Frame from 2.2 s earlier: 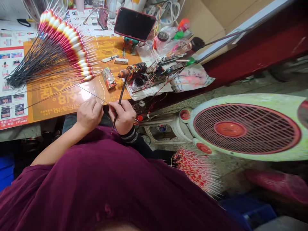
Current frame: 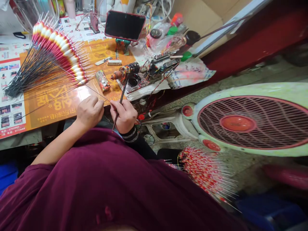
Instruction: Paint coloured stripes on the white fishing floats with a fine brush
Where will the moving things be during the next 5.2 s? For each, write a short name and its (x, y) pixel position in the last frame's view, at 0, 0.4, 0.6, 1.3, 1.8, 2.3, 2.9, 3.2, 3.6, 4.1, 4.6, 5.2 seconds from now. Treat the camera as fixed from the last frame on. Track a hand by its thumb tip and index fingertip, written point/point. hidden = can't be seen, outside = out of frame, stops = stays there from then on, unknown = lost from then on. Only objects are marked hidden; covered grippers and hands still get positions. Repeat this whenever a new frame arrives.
thin black paintbrush: (120, 103) (122, 106) (128, 105) (112, 107) (120, 102) (109, 99) (100, 111) (96, 113) (93, 114) stops
small flat metal blade: hidden (91, 94) (94, 105) (99, 91) stops
left hand: (102, 103)/(101, 109) (91, 97)/(91, 99) (94, 100)/(94, 100) (93, 108)/(100, 106) (70, 95)/(70, 96) (74, 93)/(74, 94) (76, 94)/(76, 96) (76, 94)/(76, 97) stops
right hand: (112, 105)/(109, 102) (115, 104)/(113, 101) (120, 102)/(118, 99) (104, 111)/(101, 108) (111, 105)/(109, 95) (103, 104)/(100, 95) (100, 115)/(94, 107) (94, 117)/(88, 110) stops

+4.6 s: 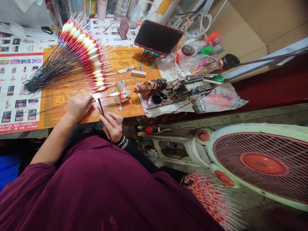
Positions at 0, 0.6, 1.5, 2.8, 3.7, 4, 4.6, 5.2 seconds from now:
thin black paintbrush: (105, 122) (107, 122) (107, 122) (200, 112) (211, 117) (203, 115) (199, 121) (147, 121)
small bunch of white and red fishing floats: (97, 96) (98, 96) (98, 96) (90, 85) (102, 84) (102, 86) (101, 89) (103, 91)
left hand: (93, 100)/(91, 101) (94, 100)/(91, 102) (93, 99)/(92, 101) (79, 87)/(75, 89) (87, 91)/(85, 90) (86, 92)/(84, 91) (86, 94)/(85, 94) (92, 97)/(86, 99)
right hand: (104, 124)/(99, 117) (104, 124)/(100, 117) (105, 125)/(100, 118) (186, 99)/(171, 100) (203, 106)/(184, 104) (195, 103)/(178, 100) (191, 109)/(178, 106) (148, 125)/(143, 118)

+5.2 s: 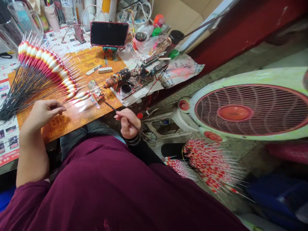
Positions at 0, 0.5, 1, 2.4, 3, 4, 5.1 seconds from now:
thin black paintbrush: (120, 116) (95, 125) (90, 129) (91, 127) (92, 126) (90, 127) (89, 127)
small bunch of white and red fishing floats: (76, 101) (79, 103) (78, 103) (65, 101) (71, 101) (77, 99) (75, 97)
left hand: (66, 110)/(63, 113) (72, 110)/(69, 112) (70, 112)/(68, 114) (54, 109)/(55, 111) (65, 109)/(62, 111) (69, 111)/(68, 111) (66, 109)/(66, 110)
right hand: (123, 118)/(116, 114) (95, 128)/(87, 122) (90, 130)/(84, 122) (91, 131)/(84, 126) stops

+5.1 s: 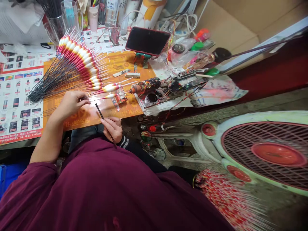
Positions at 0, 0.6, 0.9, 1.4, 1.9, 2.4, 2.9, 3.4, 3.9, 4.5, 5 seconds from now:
small bunch of white and red fishing floats: (99, 92) (85, 85) (83, 82) (96, 88) (96, 93) (99, 93) (100, 94) (100, 94) (97, 90) (91, 88) (88, 92)
left hand: (88, 102)/(88, 103) (76, 89)/(74, 92) (73, 88)/(70, 90) (86, 97)/(83, 98) (85, 101)/(83, 102) (88, 103)/(87, 104) (88, 104)/(88, 105) (88, 104)/(88, 105) (85, 100)/(85, 102) (82, 97)/(80, 99) (79, 102)/(76, 103)

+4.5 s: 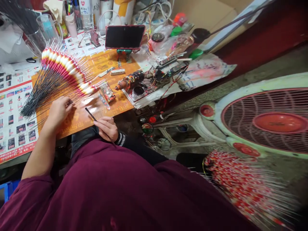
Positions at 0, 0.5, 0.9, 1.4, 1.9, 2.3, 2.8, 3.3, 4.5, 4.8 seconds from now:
small bunch of white and red fishing floats: (80, 94) (76, 99) (81, 99) (87, 98) (87, 99) (87, 98) (74, 88) (72, 90) (80, 95) (83, 97)
left hand: (73, 105)/(71, 106) (70, 110)/(67, 112) (74, 110)/(72, 113) (79, 110)/(77, 112) (79, 110)/(78, 112) (79, 110)/(78, 112) (61, 99)/(62, 101) (63, 98)/(61, 100) (71, 107)/(70, 109) (73, 109)/(72, 111)

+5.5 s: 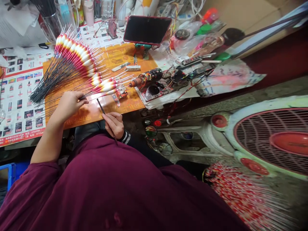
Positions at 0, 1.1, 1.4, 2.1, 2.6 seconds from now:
thin black paintbrush: (107, 121) (107, 121) (108, 123) (108, 124) (110, 128)
small bunch of white and red fishing floats: (99, 89) (98, 90) (78, 69) outside hidden
left hand: (87, 101)/(86, 103) (86, 101)/(85, 102) (71, 91)/(72, 95) outside/(30, 82) unknown
right hand: (105, 124)/(101, 115) (105, 124)/(100, 116) (106, 123)/(101, 117) (108, 125)/(102, 119) (108, 126)/(103, 122)

